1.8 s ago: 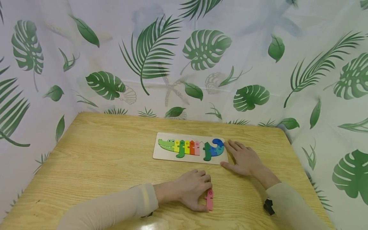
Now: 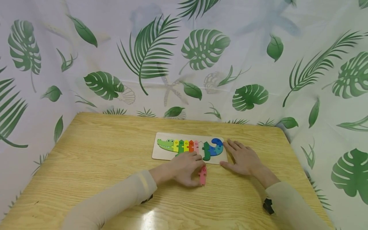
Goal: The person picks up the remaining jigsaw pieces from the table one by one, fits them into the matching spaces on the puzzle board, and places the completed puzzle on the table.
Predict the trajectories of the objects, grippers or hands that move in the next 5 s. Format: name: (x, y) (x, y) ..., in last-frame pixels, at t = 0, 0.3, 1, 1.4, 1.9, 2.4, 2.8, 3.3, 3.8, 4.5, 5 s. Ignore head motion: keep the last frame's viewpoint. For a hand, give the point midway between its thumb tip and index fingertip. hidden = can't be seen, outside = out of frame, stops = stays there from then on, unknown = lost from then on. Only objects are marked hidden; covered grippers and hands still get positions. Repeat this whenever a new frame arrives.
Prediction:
pink wooden puzzle piece: (203, 175) (202, 171) (202, 164) (200, 159) (201, 154) (201, 151) stops
left hand: (208, 169) (207, 165) (207, 159) (205, 155) (206, 150) (205, 147) stops

